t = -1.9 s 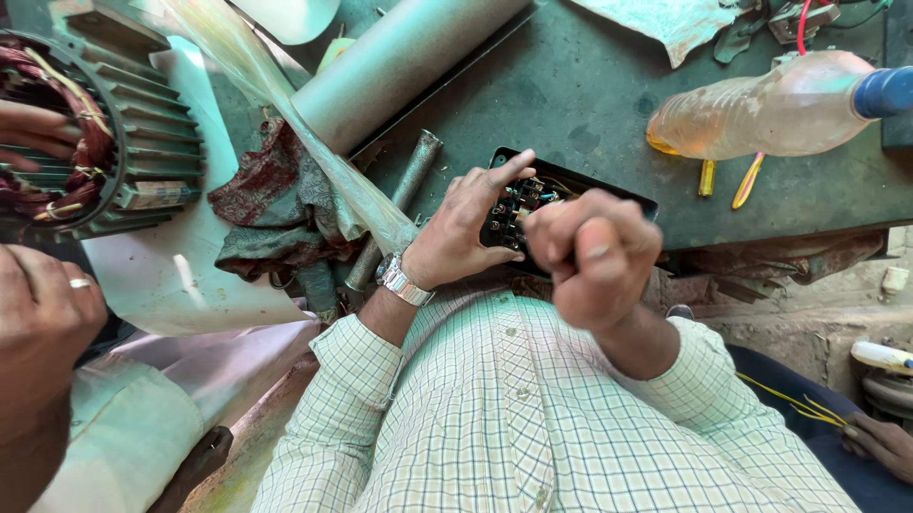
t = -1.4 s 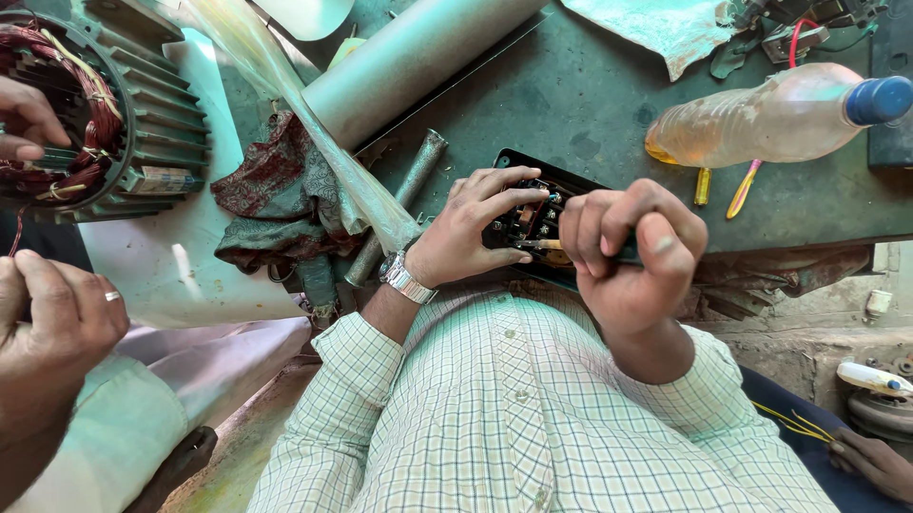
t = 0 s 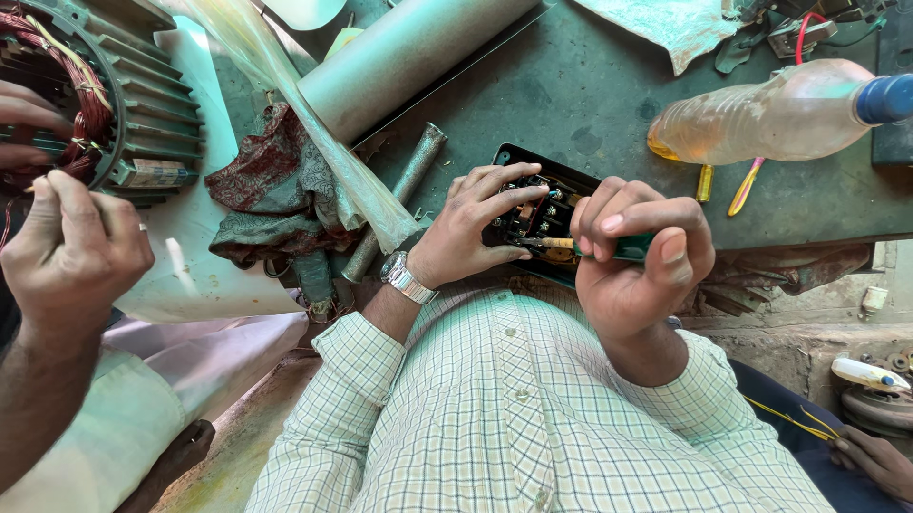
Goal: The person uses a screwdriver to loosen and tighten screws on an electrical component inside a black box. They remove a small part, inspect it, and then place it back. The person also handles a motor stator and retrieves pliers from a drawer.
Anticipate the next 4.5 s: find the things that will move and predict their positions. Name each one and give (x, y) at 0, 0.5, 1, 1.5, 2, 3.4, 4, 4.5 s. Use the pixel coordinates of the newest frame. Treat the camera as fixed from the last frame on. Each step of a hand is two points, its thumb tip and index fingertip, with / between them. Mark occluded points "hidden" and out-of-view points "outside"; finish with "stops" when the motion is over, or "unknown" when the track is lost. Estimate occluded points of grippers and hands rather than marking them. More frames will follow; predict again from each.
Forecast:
green-handled screwdriver: (585, 245) (597, 303) (620, 279) (640, 257) (687, 270) (675, 268) (655, 213) (645, 232)
black electrical starter box: (565, 217) (568, 220) (571, 222) (566, 225) (569, 230) (556, 227) (552, 223) (547, 227)
left hand: (525, 264)/(545, 190) (522, 261)/(549, 189) (523, 260)/(536, 175) (520, 261)/(534, 183) (522, 261)/(544, 178) (365, 392)/(361, 387) (384, 377)/(387, 367) (490, 296)/(489, 245)
right hand: (679, 239)/(620, 226) (594, 324)/(559, 319) (633, 307)/(581, 303) (776, 273)/(711, 263) (850, 291)/(773, 277) (636, 251)/(643, 228) (616, 201)/(629, 191) (614, 210)/(634, 221)

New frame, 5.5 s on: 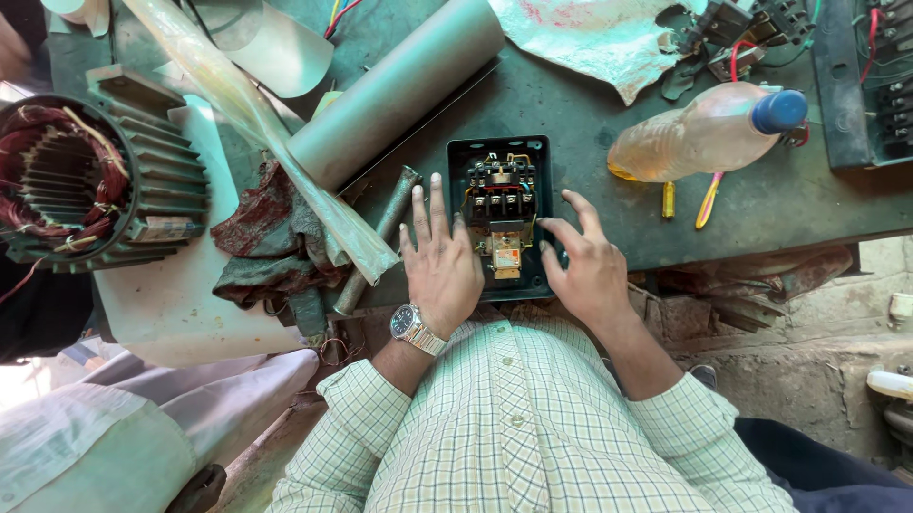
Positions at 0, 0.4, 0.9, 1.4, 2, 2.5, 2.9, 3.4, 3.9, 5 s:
green-handled screwdriver: (635, 288) (636, 275) (633, 276) (630, 274) (631, 279) (635, 278) (628, 282) (630, 279) (582, 250) (614, 249)
left hand: (464, 253)/(456, 218) (467, 259)/(456, 212) (481, 241)/(475, 226) (529, 256)/(529, 247) (532, 257)/(534, 245) (528, 256)/(533, 245) (530, 259)/(535, 245) (527, 257)/(532, 241) (497, 227)/(490, 206) (516, 290)/(515, 222)
right hand: (545, 249)/(546, 222) (551, 249)/(540, 220) (550, 250)/(542, 220) (547, 249)/(543, 220) (545, 251)/(538, 228) (549, 248)/(546, 224) (548, 253)/(542, 219) (552, 257)/(542, 217) (559, 225)/(559, 214) (587, 224)/(583, 212)

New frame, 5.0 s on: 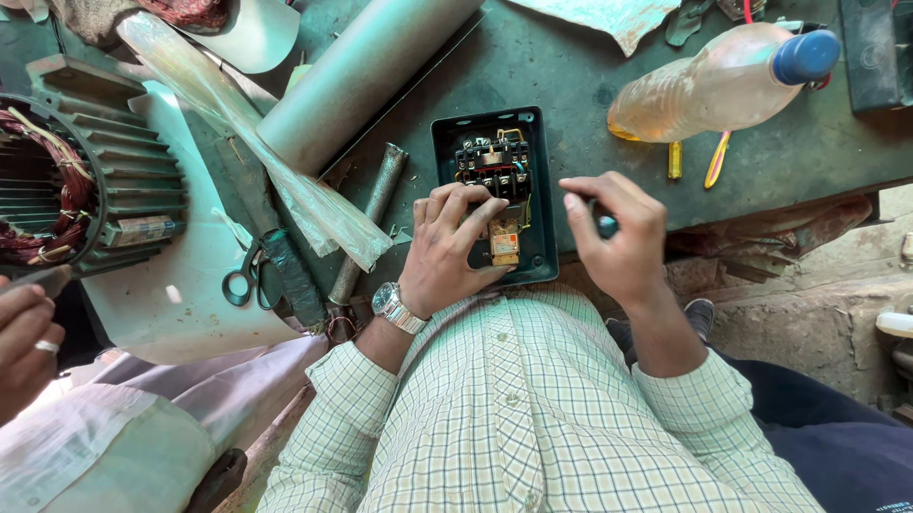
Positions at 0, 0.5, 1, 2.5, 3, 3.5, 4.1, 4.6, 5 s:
green-handled screwdriver: (605, 224) (581, 248) (568, 249) (515, 253) (540, 239) (540, 244) (532, 255) (543, 265) (559, 248)
left hand: (507, 270)/(500, 200) (516, 278)/(517, 224) (513, 272)/(516, 224) (511, 268)/(511, 200) (512, 270)/(519, 211) (512, 270)/(521, 211) (511, 264)/(514, 202) (517, 266)/(513, 210) (521, 267)/(515, 213)
right hand: (575, 198)/(570, 185) (645, 251)/(638, 230) (626, 244)/(627, 238) (540, 293)/(538, 262) (543, 263)/(563, 236) (530, 266)/(564, 244) (515, 306)/(531, 260) (550, 298)/(547, 267) (551, 297)/(549, 260)

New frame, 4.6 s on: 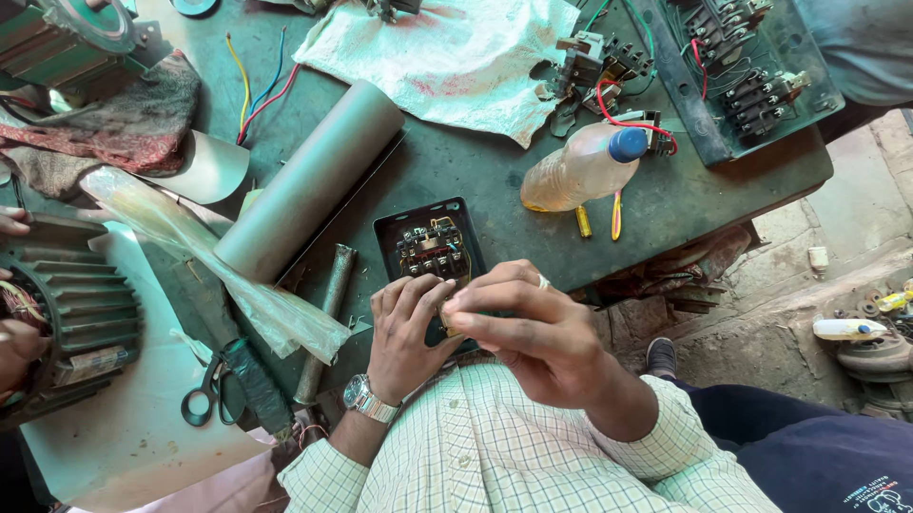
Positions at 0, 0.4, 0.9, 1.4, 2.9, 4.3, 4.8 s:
green-handled screwdriver: (456, 322) (467, 306) (468, 324) (601, 271) (500, 202) stops
left hand: (461, 331)/(447, 283) (465, 331)/(449, 285) (465, 334)/(450, 283) (475, 346)/(445, 298) (473, 333)/(446, 293) stops
right hand: (471, 349)/(459, 323) (472, 348)/(459, 317) (460, 371)/(455, 341) (668, 310)/(695, 270) (453, 308)/(460, 296) stops

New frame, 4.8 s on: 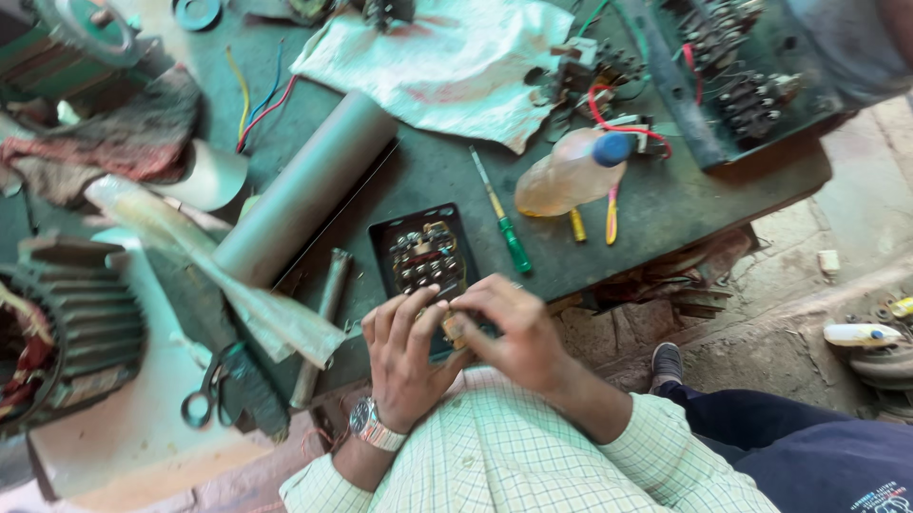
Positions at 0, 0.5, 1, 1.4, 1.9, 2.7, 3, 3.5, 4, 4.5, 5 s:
metal armature with black copper-tipped contact block: (449, 319) (434, 291) (442, 287) (444, 309) (439, 328) (425, 307) (423, 306) (429, 300) (413, 357) (425, 344) (431, 335)
left hand: (474, 339)/(448, 296) (386, 295)/(417, 279) (386, 286)/(440, 276) (399, 305)/(439, 285) (401, 296)/(428, 300) (380, 286)/(429, 279) (416, 293)/(442, 290) (439, 316)/(451, 297) (452, 387)/(459, 348) (460, 365)/(473, 332) (468, 360)/(472, 325)
right hand: (461, 319)/(461, 302) (518, 288)/(517, 279) (523, 285)/(522, 278) (484, 334)/(484, 303) (467, 378)/(455, 316) (455, 317)/(451, 278) (449, 307)/(452, 285) (452, 304)/(461, 289) (435, 368)/(444, 337) (451, 348)/(455, 319) (458, 335)/(461, 309)

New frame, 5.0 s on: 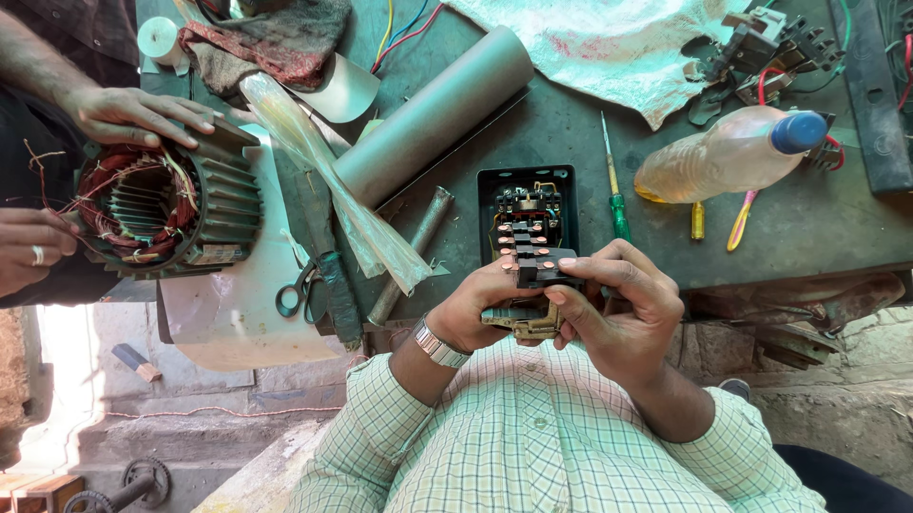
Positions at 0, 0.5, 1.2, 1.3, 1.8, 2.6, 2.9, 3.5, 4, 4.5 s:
metal armature with black copper-tipped contact block: (531, 282) (537, 279) (544, 273) (546, 272) (545, 276) (547, 271) (537, 254) (530, 270) (549, 277) (542, 268)
left hand: (552, 321)/(567, 288) (560, 322)/(581, 286) (564, 327)/(586, 293) (564, 328)/(586, 289) (566, 333)/(588, 289) (546, 336)/(565, 295) (519, 246)/(535, 222) (522, 265)/(551, 240) (555, 281)/(590, 280) (567, 320)/(584, 289)
right hand: (554, 292)/(564, 267) (566, 288)/(579, 262) (567, 288)/(586, 260) (567, 288)/(586, 257) (566, 294)/(585, 264) (572, 286)/(587, 256) (560, 282)/(559, 233) (546, 303)/(566, 250) (567, 293)/(587, 250) (560, 289)/(585, 246)

